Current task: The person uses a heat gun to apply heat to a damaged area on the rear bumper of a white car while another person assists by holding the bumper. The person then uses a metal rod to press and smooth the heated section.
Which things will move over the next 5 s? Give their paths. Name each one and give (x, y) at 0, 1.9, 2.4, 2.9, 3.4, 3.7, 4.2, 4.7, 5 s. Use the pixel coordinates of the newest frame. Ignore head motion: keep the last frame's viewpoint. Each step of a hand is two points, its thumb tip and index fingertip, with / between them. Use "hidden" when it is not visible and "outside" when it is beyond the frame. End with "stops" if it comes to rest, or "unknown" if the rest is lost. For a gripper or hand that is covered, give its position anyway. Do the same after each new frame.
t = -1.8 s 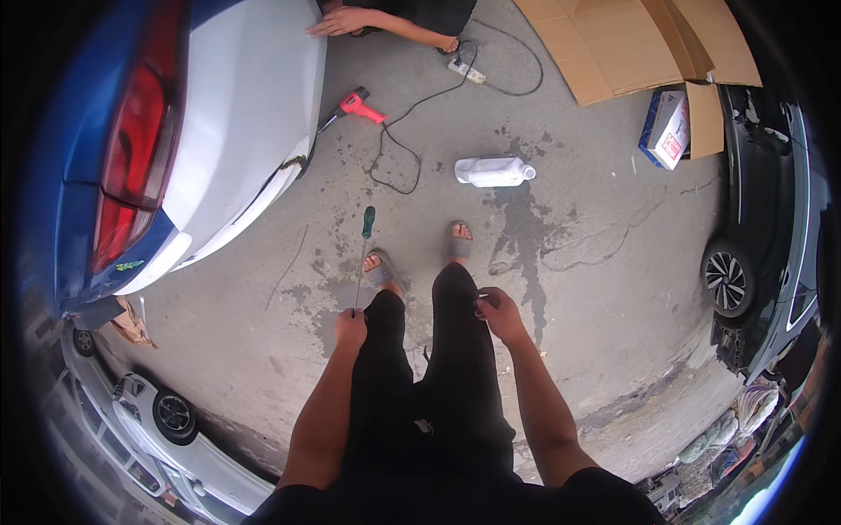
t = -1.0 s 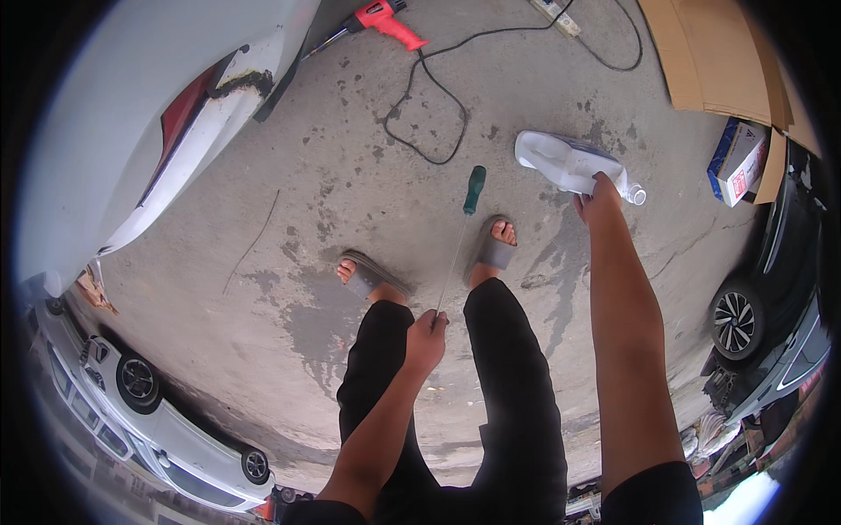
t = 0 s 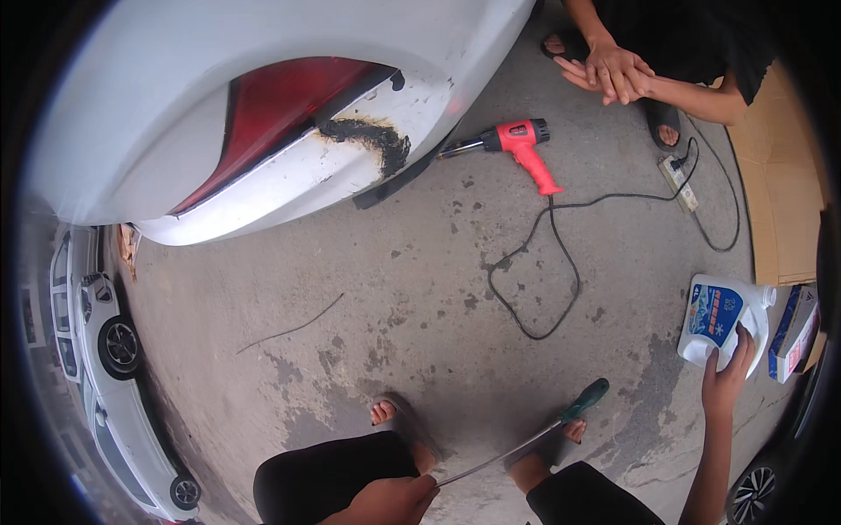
long screwdriver with green handle: (523, 445) (629, 297) (634, 303) (631, 305) (630, 305) (590, 243) (520, 173) (513, 152) (505, 132)
left hand: (439, 497)/(425, 497) (410, 322)/(416, 317) (394, 177)/(402, 162) (399, 179)/(400, 167) (394, 179)/(395, 169) (392, 180)/(396, 161) (391, 187)/(394, 177) stops
right hand: (722, 354)/(742, 326) (633, 352)/(640, 347) (640, 359)/(642, 355) (638, 354)/(649, 351) (646, 339)/(646, 344) (622, 291)/(628, 292) (569, 208)/(575, 206) (556, 184)/(560, 183) (551, 165)/(558, 162)

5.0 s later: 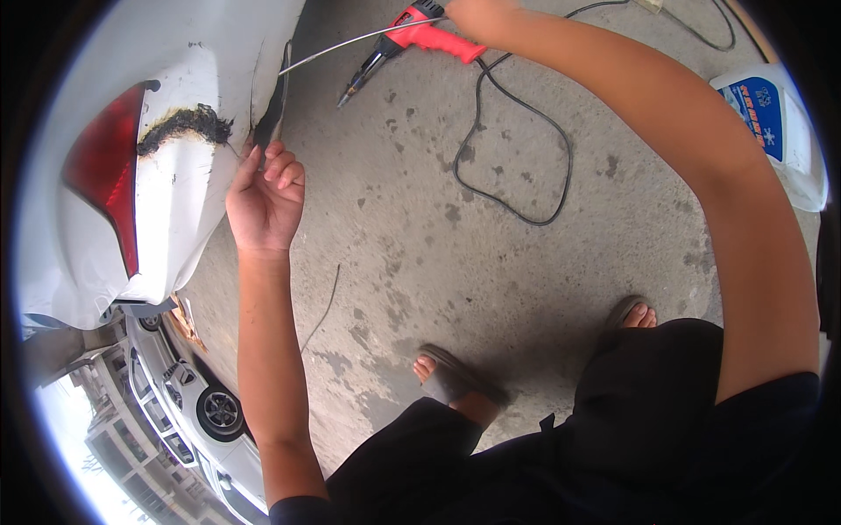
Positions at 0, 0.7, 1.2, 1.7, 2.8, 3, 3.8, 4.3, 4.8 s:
long screwdriver with green handle: (388, 30) (376, 34) (360, 30) hidden (361, 33) (368, 32) (433, 86) (506, 102) (644, 128)
left hand: (256, 153)/(257, 136) (254, 153)/(256, 137) (254, 154)/(254, 138) (254, 154)/(256, 139) (247, 157)/(250, 126) (251, 158)/(246, 129) (252, 158)/(244, 132) (250, 152)/(248, 124) (267, 143)/(260, 119)
right hand: (457, 30)/(466, 25) (443, 19)/(453, 18) (433, 1)/outside unknown

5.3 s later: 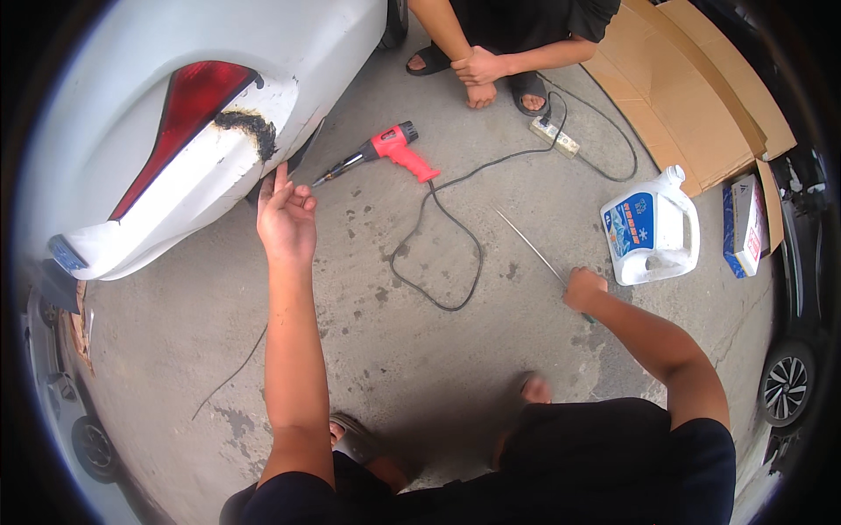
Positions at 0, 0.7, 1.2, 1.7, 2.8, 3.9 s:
long screwdriver with green handle: (547, 262) (532, 243) stops
left hand: (285, 186)/(274, 168) (294, 187)/(272, 174) (288, 186)/(270, 173) (290, 185)/(276, 169) (262, 194)/(263, 177) (286, 210)/(275, 180)
right hand: (570, 294)/(578, 280) (320, 200)/(308, 161) (302, 202)/(293, 168) (461, 319)/(435, 292) (314, 208)/(303, 212) (332, 118)/(316, 154)

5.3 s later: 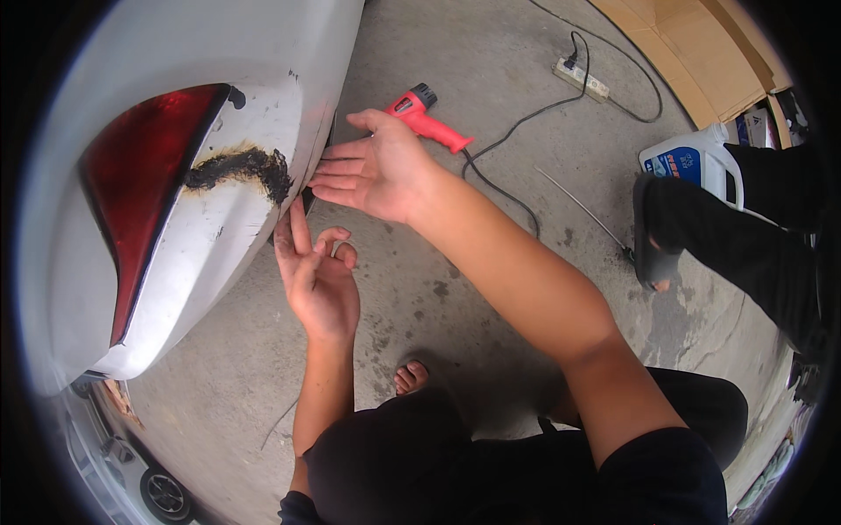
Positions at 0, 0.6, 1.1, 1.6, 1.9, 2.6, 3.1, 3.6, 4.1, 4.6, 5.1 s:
left hand: (316, 247)/(287, 201) (314, 249)/(283, 204) (315, 249)/(281, 204) (334, 241)/(304, 201) (325, 214)/(316, 182) (293, 197)/(293, 185) (304, 193)/(302, 180) (313, 180)/(308, 169) (306, 182)/(302, 169) (293, 201)/(294, 184) (293, 200)/(293, 182)
right hand: (351, 116)/(325, 159) (348, 113)/(324, 160) (347, 111)/(316, 161) (368, 114)/(335, 154) (370, 112)/(350, 138) (353, 124)/(339, 138) (527, 59)/(506, 41) (346, 110)/(331, 120) (344, 123)/(331, 135) (338, 140)/(322, 150) (343, 141)/(330, 152)

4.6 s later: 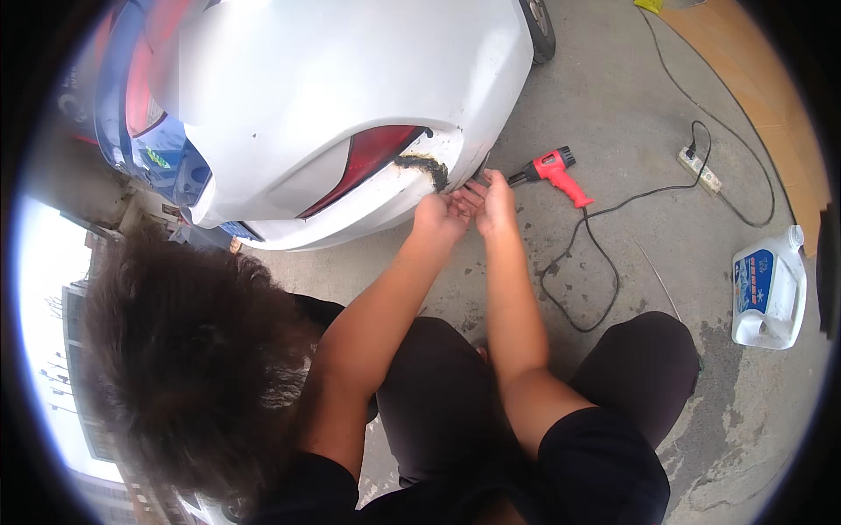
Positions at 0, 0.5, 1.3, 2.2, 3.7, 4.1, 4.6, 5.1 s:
left hand: (449, 197)/(453, 187) (449, 196)/(453, 186) (463, 196)/(459, 184) (602, 259)/(612, 245) (508, 197)/(476, 195) (480, 199)/(453, 201) (476, 194)/(452, 188) (467, 195)/(457, 186)
right hand: (488, 170)/(479, 173) (492, 171)/(485, 176) (665, 128)/(652, 112) (573, 206)/(571, 204) (538, 107)/(532, 104) (529, 121)/(515, 121) (541, 118)/(532, 121) (548, 132)/(537, 136)

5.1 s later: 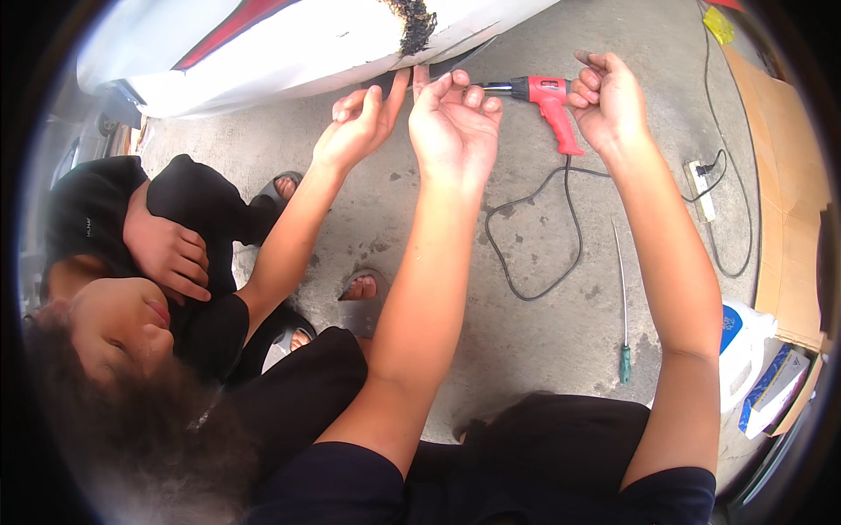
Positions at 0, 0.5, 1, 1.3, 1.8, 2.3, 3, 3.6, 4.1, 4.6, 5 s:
left hand: (446, 79)/(432, 63) (445, 91)/(427, 61) (427, 82)/(441, 64) (431, 86)/(443, 64) (428, 91)/(439, 60) (417, 89)/(436, 60) (738, 293)/(741, 237) (461, 98)/(413, 80) (502, 104)/(482, 68) (510, 120)/(476, 81) (461, 98)/(442, 79)
right hand: (593, 57)/(573, 52) (545, 66)/(527, 65) (511, 40)/(474, 60) (516, 30)/(488, 56) (509, 32)/(457, 49) (510, 39)/(453, 51) (517, 44)/(463, 54) (515, 42)/(460, 56) (516, 44)/(458, 57) stops

